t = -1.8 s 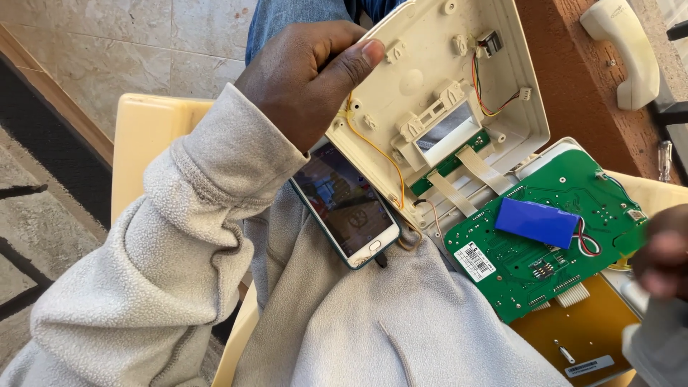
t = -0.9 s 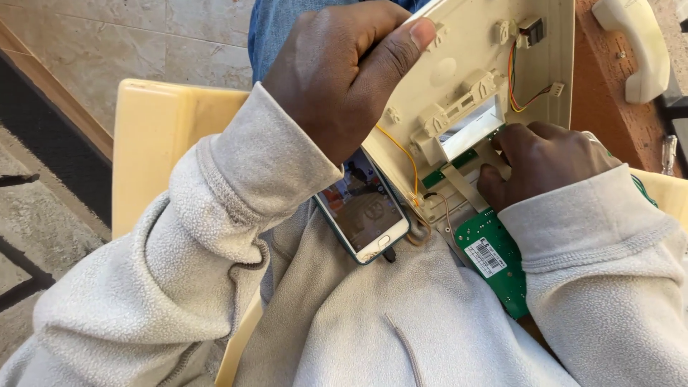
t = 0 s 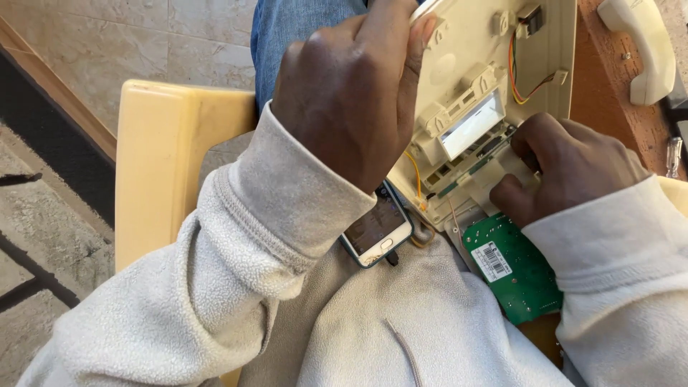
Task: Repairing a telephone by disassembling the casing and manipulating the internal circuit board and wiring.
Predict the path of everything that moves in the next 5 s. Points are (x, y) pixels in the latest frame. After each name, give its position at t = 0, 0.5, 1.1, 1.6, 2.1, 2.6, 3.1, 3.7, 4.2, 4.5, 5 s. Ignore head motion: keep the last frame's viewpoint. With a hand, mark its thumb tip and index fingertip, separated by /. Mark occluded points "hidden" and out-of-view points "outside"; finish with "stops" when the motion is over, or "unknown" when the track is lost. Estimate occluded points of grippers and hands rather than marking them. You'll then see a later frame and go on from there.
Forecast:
cream telephone casing shell: (478, 91) (467, 95) (462, 98) (468, 95) (453, 100) stops
narrow green circuit board with ports: (475, 167) (495, 176) (512, 218) (525, 236) (548, 231) (544, 221) (527, 224) (514, 195) stops
black-handled screwdriver: hidden (582, 197) (616, 214) (629, 239) (631, 243) (638, 236) (637, 235) (609, 185) (619, 207) (626, 220) (636, 242)
left hand: (428, 26)/(411, 32) (414, 27)/(399, 35) (412, 43)/(399, 34) (419, 39)/(405, 2) (519, 271)/(509, 236) (463, 235)/(480, 242) (408, 50)/(372, 9) (403, 69)/(421, 20) (405, 83)/(420, 16) (407, 78)/(419, 17) (386, 91)/(419, 17)
right hand: (491, 181)/(521, 150) (516, 184)/(532, 173) (558, 225)/(551, 189) (559, 237)/(561, 220) (557, 237)/(558, 219) (568, 229)/(562, 199) (551, 236)/(562, 203) (535, 166)/(546, 150) (637, 186)/(652, 160) (625, 197)/(630, 190) (562, 228)/(587, 180)

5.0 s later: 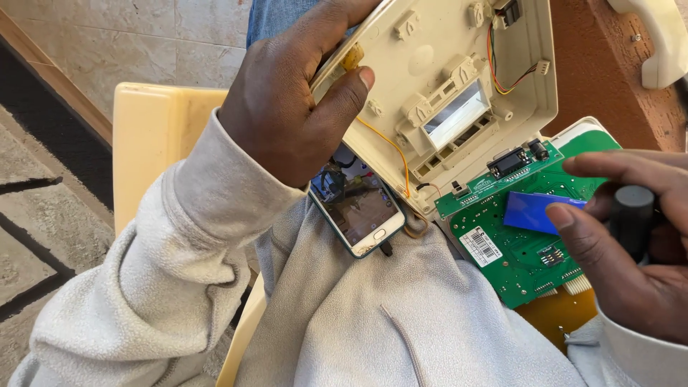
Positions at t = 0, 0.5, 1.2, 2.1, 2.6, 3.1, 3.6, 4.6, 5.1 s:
cream telephone casing shell: (443, 88) (441, 87) (451, 85) (451, 78) (463, 77) (472, 75) stops
black-handled screwdriver: (632, 224) (668, 222) (420, 71) (436, 137) (438, 87) (456, 73) (428, 89) (454, 76) (443, 63)
small yellow microphone block with wire: (353, 57) (353, 57) (365, 55) (363, 52) (376, 50) (390, 47) (388, 45) stops
left hand: (364, 77)/(390, 1) (333, 88)/(394, 7) (350, 74)/(375, 49) (349, 72)/(373, 48) (361, 64)/(398, 34) (371, 57)/(401, 16) (369, 58)/(390, 17) (375, 66)/(370, 36) (370, 56)/(395, 14)
right hand: (555, 212)/(581, 162) (634, 210)/(600, 227) (360, 74)/(393, 91) (379, 152)/(393, 142) (368, 87)/(381, 60) (380, 63)/(409, 55) (391, 60)/(400, 36) (391, 71)/(399, 57) (391, 65)/(386, 61)

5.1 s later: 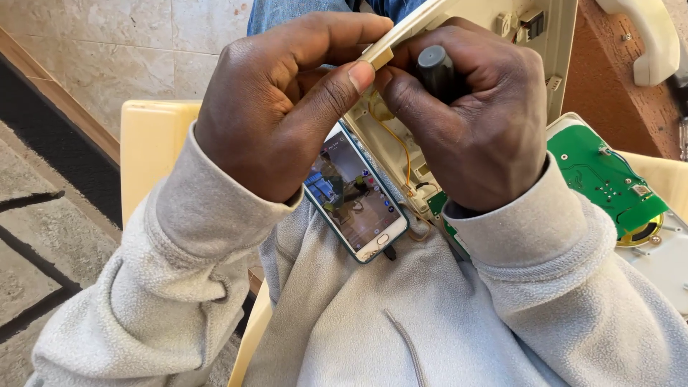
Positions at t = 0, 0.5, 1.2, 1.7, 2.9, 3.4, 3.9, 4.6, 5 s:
cream telephone casing shell: (464, 84) (464, 84) (465, 85) (498, 57) (495, 60) (482, 64) (481, 67) (484, 73) (476, 73)
black-handled screwdriver: (439, 73) (459, 75) (426, 93) (428, 75) (404, 82) (426, 64) (442, 80) (445, 83) (457, 59)
small yellow microphone block with wire: (382, 58) (379, 55) (380, 59) (390, 47) (383, 50) (380, 49) (381, 46) (384, 46) (380, 39)
left hand: (369, 70)/(392, 29) (368, 68)/(388, 24) (367, 69)/(386, 22) (377, 70)/(391, 15) (368, 61)/(383, 12) (364, 66)/(376, 32) (364, 60)/(383, 19) (373, 57)/(385, 15) (363, 51)/(378, 12)
right hand: (389, 76)/(384, 72) (394, 75)/(404, 57) (380, 59)/(395, 52) (382, 59)/(406, 50) (384, 62)/(387, 32) (382, 69)/(399, 41) (388, 68)/(391, 74) (391, 45)/(408, 70) (389, 58)/(396, 57)

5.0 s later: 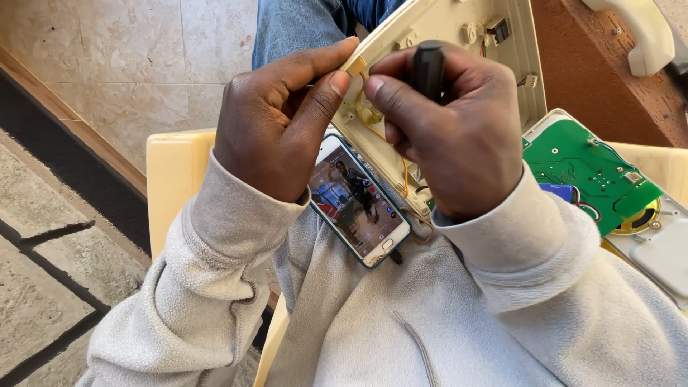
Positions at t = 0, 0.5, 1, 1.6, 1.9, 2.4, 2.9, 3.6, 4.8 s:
cream telephone casing shell: (445, 88) (433, 88) (423, 88) (418, 85) (413, 82) (414, 80) (421, 82) (424, 87) (427, 90)
black-handled screwdriver: (428, 77) (345, 118) (331, 121) (336, 116) (340, 112) (342, 113) (373, 84) (384, 63) (386, 72)
small yellow microphone block with wire: (357, 68) hidden hidden hidden hidden hidden (340, 59) (346, 58) hidden
left hand: (344, 78)/(355, 44) (331, 72)/(349, 35) (324, 71)/(343, 36) (324, 66)/(340, 35) (323, 62)/(344, 36) (328, 60)/(343, 37) (323, 65)/(339, 36) (333, 64)/(342, 37) (342, 70)/(355, 38)
right hand: (368, 82)/(374, 80) (355, 61)/(367, 77) (343, 77)/(360, 98) (345, 61)/(346, 64) (340, 57)/(352, 63) (342, 54)/(344, 54) (352, 49)/(351, 43) (348, 61)/(384, 82) (354, 65)/(382, 56)

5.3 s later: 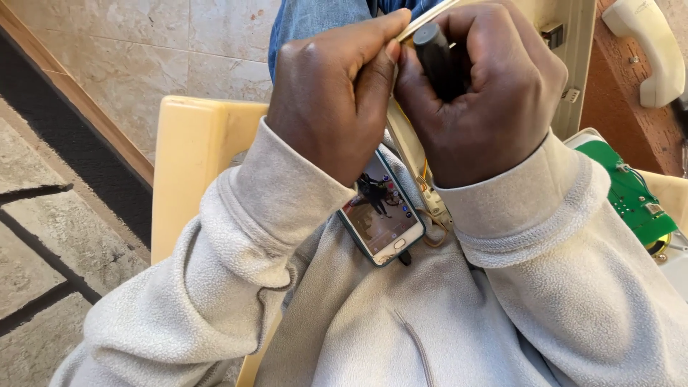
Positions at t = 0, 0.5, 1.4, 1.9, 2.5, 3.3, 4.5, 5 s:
black-handled screwdriver: (439, 62) (448, 58) (479, 64) (483, 72) (488, 74) (489, 82) (486, 67) (493, 61)
small yellow microphone block with wire: hidden (413, 41) (434, 69) (439, 75) (439, 68) (438, 70) (438, 59) (441, 59)
left hand: (397, 46)/(412, 17) (392, 51)/(409, 13) (389, 59)/(409, 16) (406, 73)/(426, 4) (421, 68)/(427, 61) (427, 54)/(412, 71) (416, 67)/(418, 67) (415, 74)/(427, 61)
right hand: (408, 44)/(440, 43) (411, 43)/(443, 59) (431, 77)/(448, 55) (434, 86)/(446, 58) (438, 79)/(451, 51) (464, 73)/(462, 75) (449, 67)/(463, 79) (446, 65)/(457, 45)

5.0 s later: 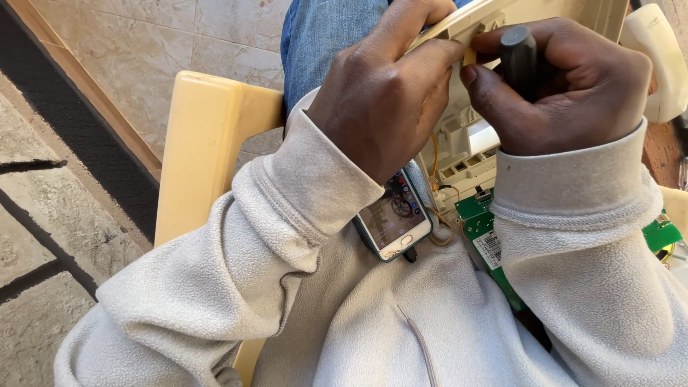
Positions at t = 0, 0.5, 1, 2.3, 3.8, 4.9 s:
black-handled screwdriver: (520, 62) (536, 72) (534, 74) (515, 78) (545, 76) (546, 77)
small yellow microphone block with wire: (469, 57) (472, 62) (465, 71) (464, 72) hidden (462, 76)
left hand: (442, 70)/(457, 57) (439, 67)/(470, 56) (455, 86)/(460, 63) (449, 74)/(459, 46) (449, 93)/(492, 49) (468, 70)/(471, 54)
right hand: (471, 64)/(485, 43) (474, 77)/(493, 51) (468, 79)/(489, 57) (464, 82)/(475, 58) (475, 75)/(497, 71) (478, 81)/(492, 74)

